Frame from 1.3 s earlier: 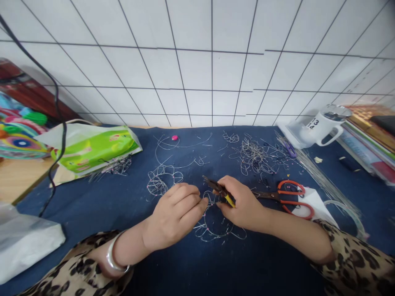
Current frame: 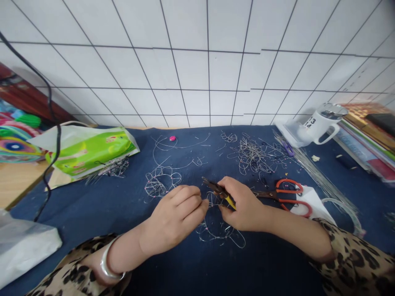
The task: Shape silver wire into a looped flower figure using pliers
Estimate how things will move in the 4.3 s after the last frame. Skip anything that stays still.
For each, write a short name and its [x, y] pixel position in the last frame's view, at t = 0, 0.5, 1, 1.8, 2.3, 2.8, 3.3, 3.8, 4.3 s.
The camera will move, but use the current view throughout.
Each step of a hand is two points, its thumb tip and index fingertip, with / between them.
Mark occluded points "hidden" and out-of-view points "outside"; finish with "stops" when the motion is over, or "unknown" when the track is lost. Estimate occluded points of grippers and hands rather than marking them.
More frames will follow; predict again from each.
yellow-handled pliers: [223, 193] [223, 194] [221, 195] [224, 198] [230, 186] [226, 200] [223, 210] [223, 206] [223, 212]
looped silver wire flower: [218, 220] [219, 222] [218, 224] [220, 226] [211, 210] [199, 216] [196, 233] [198, 224] [200, 232]
left hand: [202, 208]/[208, 207] [207, 202]/[212, 202] [209, 217]/[215, 213] [205, 211]/[213, 211] [196, 195]/[200, 195] [185, 192]/[193, 194] [183, 203]/[189, 207] [188, 202]/[192, 206] [191, 206]/[194, 211]
right hand: [224, 205]/[218, 195] [226, 206]/[217, 196] [225, 210]/[216, 198] [224, 216]/[217, 201] [221, 200]/[218, 184] [231, 209]/[227, 197] [228, 219]/[223, 208] [226, 215]/[224, 206] [227, 221]/[228, 216]

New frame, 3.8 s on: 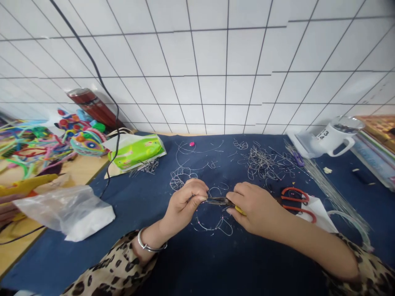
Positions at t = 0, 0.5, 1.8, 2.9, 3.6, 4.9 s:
right hand: [232, 210]/[231, 204] [232, 215]/[233, 211] [231, 214]/[233, 212] [231, 207]/[228, 197] [226, 213]/[224, 199] [234, 212]/[229, 200]

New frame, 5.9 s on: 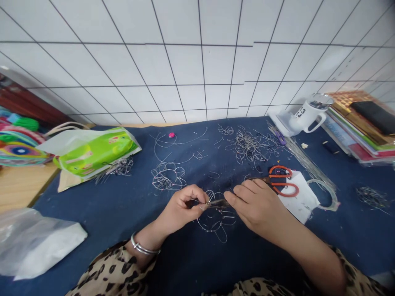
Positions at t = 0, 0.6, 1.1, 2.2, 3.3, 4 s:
yellow-handled pliers: [228, 201] [225, 200] [225, 197] [225, 191] [227, 188] [220, 201]
looped silver wire flower: [210, 216] [208, 214] [207, 212] [208, 197] [211, 199] [209, 193]
left hand: [206, 204]/[203, 204] [205, 203]/[198, 200] [205, 202]/[197, 199] [203, 188]/[202, 187] [202, 186]/[204, 191] [199, 186]/[200, 187]
right hand: [237, 201]/[227, 195] [233, 198]/[230, 198] [232, 196]/[231, 197] [223, 195]/[223, 189] [222, 188]/[223, 190] [220, 200]/[219, 198]

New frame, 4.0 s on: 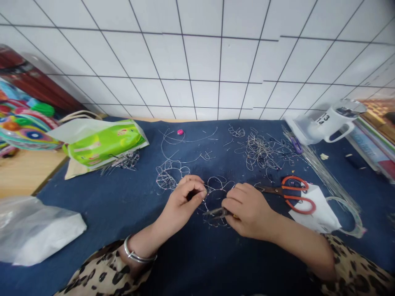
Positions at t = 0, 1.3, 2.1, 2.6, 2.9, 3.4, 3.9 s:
yellow-handled pliers: [227, 212] [233, 192] [254, 231] [243, 233] [240, 234] stops
looped silver wire flower: [216, 201] [226, 212] [218, 205] [219, 210] [219, 213] stops
left hand: [205, 192]/[206, 193] [211, 212]/[217, 210] [204, 212]/[214, 207] [204, 220]/[216, 215] [206, 223]/[217, 221] [209, 221]/[219, 222] [204, 213]/[213, 216]
right hand: [228, 210]/[226, 209] [226, 193]/[232, 195] [243, 247]/[241, 252] [232, 227]/[240, 250] [229, 229]/[240, 257] [233, 226]/[244, 256] [231, 227]/[244, 256]

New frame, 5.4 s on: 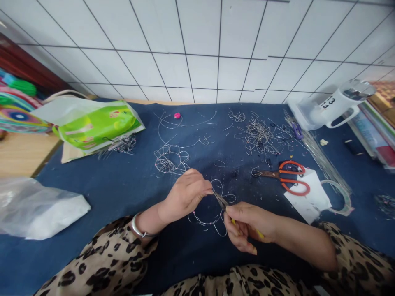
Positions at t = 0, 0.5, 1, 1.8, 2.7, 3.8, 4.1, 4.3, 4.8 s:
yellow-handled pliers: [231, 214] [231, 211] [240, 192] [231, 180] [226, 177] [227, 182] [226, 183] [227, 185] [233, 194]
looped silver wire flower: [208, 207] [204, 205] [202, 209] [198, 200] [197, 195] [199, 206] [198, 208] [199, 212] [207, 231]
left hand: [210, 191]/[211, 193] [204, 183]/[206, 189] [203, 188]/[206, 194] [198, 177]/[199, 185] [196, 175]/[198, 179] [203, 185]/[202, 187] [196, 191]/[200, 193] [195, 198]/[200, 198] [214, 211]/[211, 211]
right hand: [229, 207]/[236, 232] [228, 211]/[239, 239] [239, 195]/[244, 190] [231, 180]/[236, 178] [228, 176]/[231, 173] [228, 181]/[231, 177] [225, 185]/[229, 180] [227, 188]/[232, 183] [238, 192]/[241, 191]

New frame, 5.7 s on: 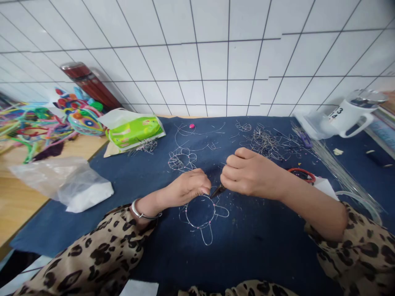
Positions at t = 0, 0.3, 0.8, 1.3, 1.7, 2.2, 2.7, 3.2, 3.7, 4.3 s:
looped silver wire flower: [200, 211] [193, 207] [189, 201] [188, 200] [189, 202] stops
left hand: [208, 193]/[207, 196] [204, 183]/[203, 188] [199, 181]/[199, 184] [196, 178]/[197, 182] [197, 181]/[198, 186] [199, 183]/[200, 188] [200, 183]/[200, 187] [200, 180]/[199, 185] stops
right hand: [229, 178]/[230, 182] [227, 172]/[227, 178] [225, 171]/[225, 175] [224, 173]/[223, 174] [226, 171]/[224, 172] [226, 171]/[225, 172] [226, 169]/[227, 172] [231, 170]/[229, 174] [230, 170]/[229, 174] [228, 171]/[228, 175]

